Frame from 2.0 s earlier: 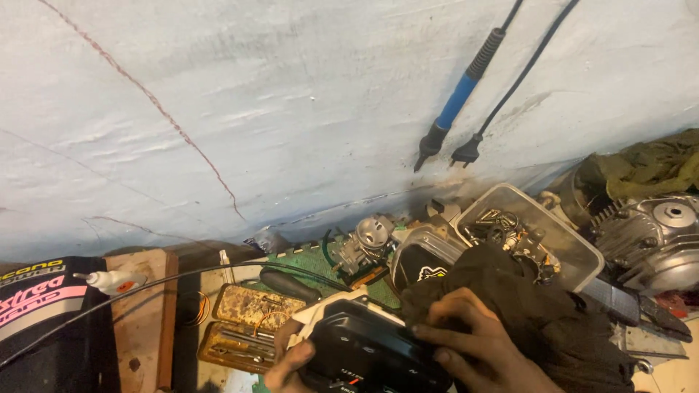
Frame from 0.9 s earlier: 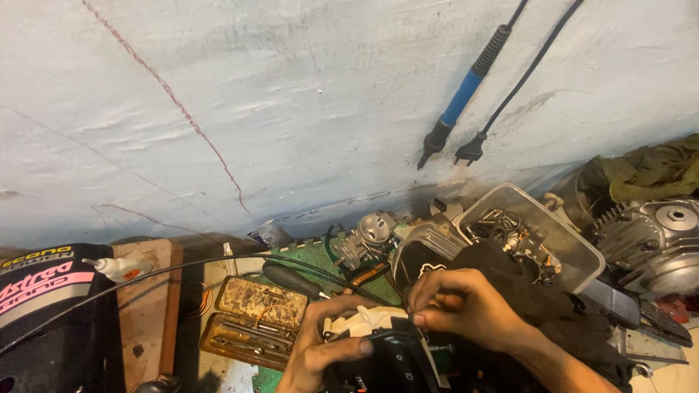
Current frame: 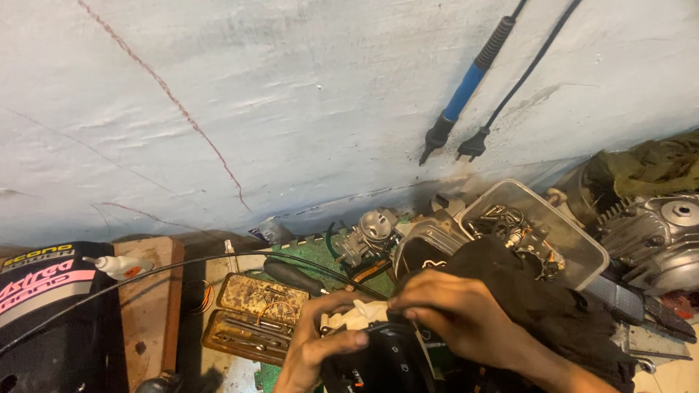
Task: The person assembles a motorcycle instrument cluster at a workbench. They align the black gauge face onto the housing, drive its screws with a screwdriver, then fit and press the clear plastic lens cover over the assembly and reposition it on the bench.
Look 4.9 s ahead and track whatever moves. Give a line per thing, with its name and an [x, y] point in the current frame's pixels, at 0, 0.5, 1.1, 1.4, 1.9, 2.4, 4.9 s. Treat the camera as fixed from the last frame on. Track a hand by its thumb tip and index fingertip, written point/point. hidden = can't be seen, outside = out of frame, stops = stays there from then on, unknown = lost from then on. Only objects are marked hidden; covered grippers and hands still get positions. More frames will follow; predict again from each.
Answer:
instrument cluster with black gauge face and cream housing: [377, 354] [374, 352] [358, 338] [320, 310] [278, 312] [323, 292] [350, 329]
clear lens cover with 223 sticker: [426, 251] [426, 251] [426, 251] [426, 251] [426, 251] [426, 251] [355, 359]
dark cloth: [541, 306] [541, 306] [502, 314] [528, 304] [634, 286] [627, 284] [627, 284]
left hand: [354, 338]/[351, 300] [365, 341]/[359, 300] [290, 330]/[305, 282] [246, 321]/[257, 281] [200, 340]/[218, 303] [248, 311]/[264, 278] [289, 365]/[308, 349]
right hand: [406, 315]/[399, 302] [406, 309]/[406, 290] [501, 281]/[499, 254] [457, 316]/[453, 291] [608, 247]/[614, 245] [456, 287]/[477, 230] [404, 345]/[387, 282]

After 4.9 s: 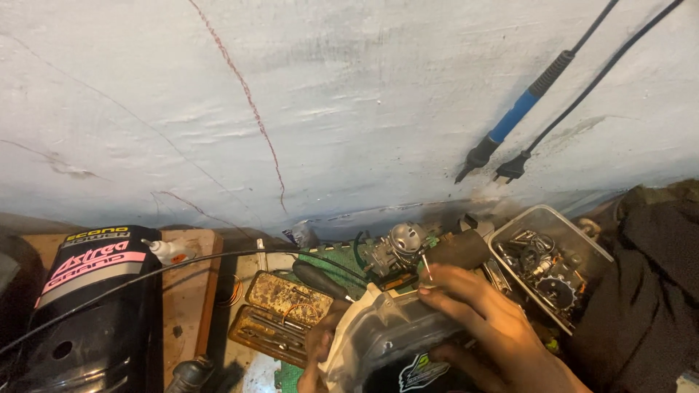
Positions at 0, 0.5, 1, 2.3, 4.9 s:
instrument cluster with black gauge face and cream housing: [366, 338] [367, 321] [373, 317] [355, 314] [351, 364]
clear lens cover with 223 sticker: [410, 351] [407, 336] [403, 329] [360, 324] [348, 376]
left hand: [305, 368]/[323, 354] [315, 330]/[336, 321] [361, 338]/[329, 303] [309, 346]/[308, 313] [318, 392]/[290, 347]
right hand: [435, 353]/[423, 290] [417, 333]/[423, 272] [413, 330]/[423, 262] [421, 326]/[410, 258] [341, 292]/[332, 278]

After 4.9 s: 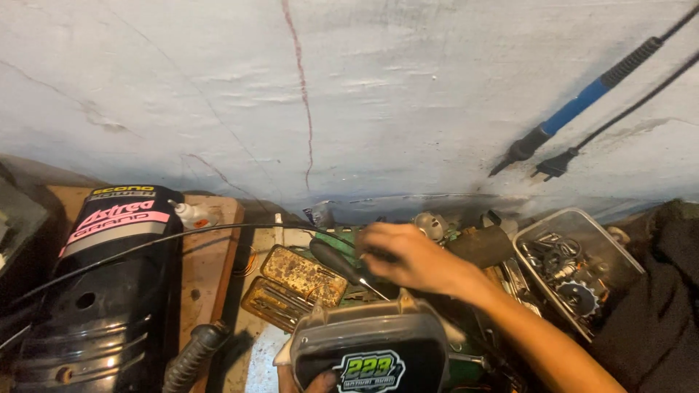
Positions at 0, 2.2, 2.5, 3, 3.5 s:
instrument cluster with black gauge face and cream housing: [366, 344] [377, 328] [383, 318] [373, 316] [378, 316]
clear lens cover with 223 sticker: [369, 355] [395, 337] [394, 324] stops
left hand: [333, 368]/[305, 322] [377, 360]/[348, 310] [373, 348]/[347, 302] [387, 333]/[363, 289] [395, 333]/[369, 291]
right hand: [366, 271]/[357, 256] [439, 289]/[441, 282] [439, 266]/[436, 257] [404, 290]/[395, 270] [394, 286]/[388, 275]

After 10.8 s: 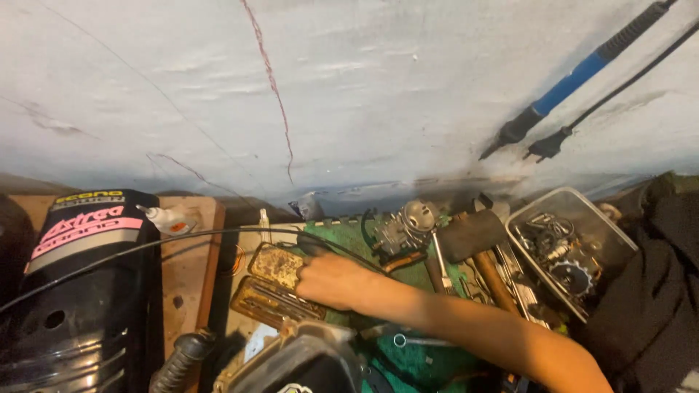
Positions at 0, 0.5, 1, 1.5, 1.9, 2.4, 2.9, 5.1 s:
instrument cluster with black gauge face and cream housing: hidden hidden [328, 315] [363, 298] [366, 299] [372, 305] [365, 297] hidden
clear lens cover with 223 sticker: hidden hidden [330, 317] [371, 296] [372, 300] [377, 306] [372, 296] hidden
large screwdriver with dark handle: [317, 249] [317, 249] [317, 249] [317, 249] [317, 249] [317, 249] [317, 249] [402, 296]
small green-handled screwdriver: hidden hidden hidden [359, 373] [379, 386] [383, 387] [373, 374] hidden
right hand: [317, 290]/[315, 290] [359, 269]/[340, 252] [421, 358]/[413, 340] outside/[351, 389] outside outside outside [419, 340]/[417, 312]

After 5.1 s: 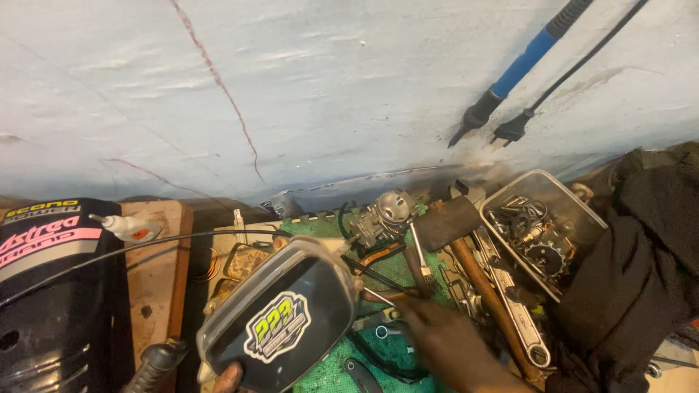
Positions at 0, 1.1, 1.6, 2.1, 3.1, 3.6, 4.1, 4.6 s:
instrument cluster with black gauge face and cream housing: hidden [322, 286] [337, 273] [339, 271] [336, 263] [337, 266] [339, 263] [336, 269]
clear lens cover with 223 sticker: hidden [327, 288] [345, 268] [347, 266] [344, 255] [345, 258] [346, 256] [343, 261]
large screwdriver with dark handle: [377, 296] [573, 285] [529, 291] [497, 256] [459, 272] [451, 256] [447, 255] [456, 273]
right hand: [402, 334]/[399, 307] [466, 342]/[464, 327] [384, 355]/[383, 342] [372, 348]/[371, 335] [352, 370]/[333, 348] [345, 375]/[332, 345] [339, 383]/[325, 347] [344, 379]/[330, 350]

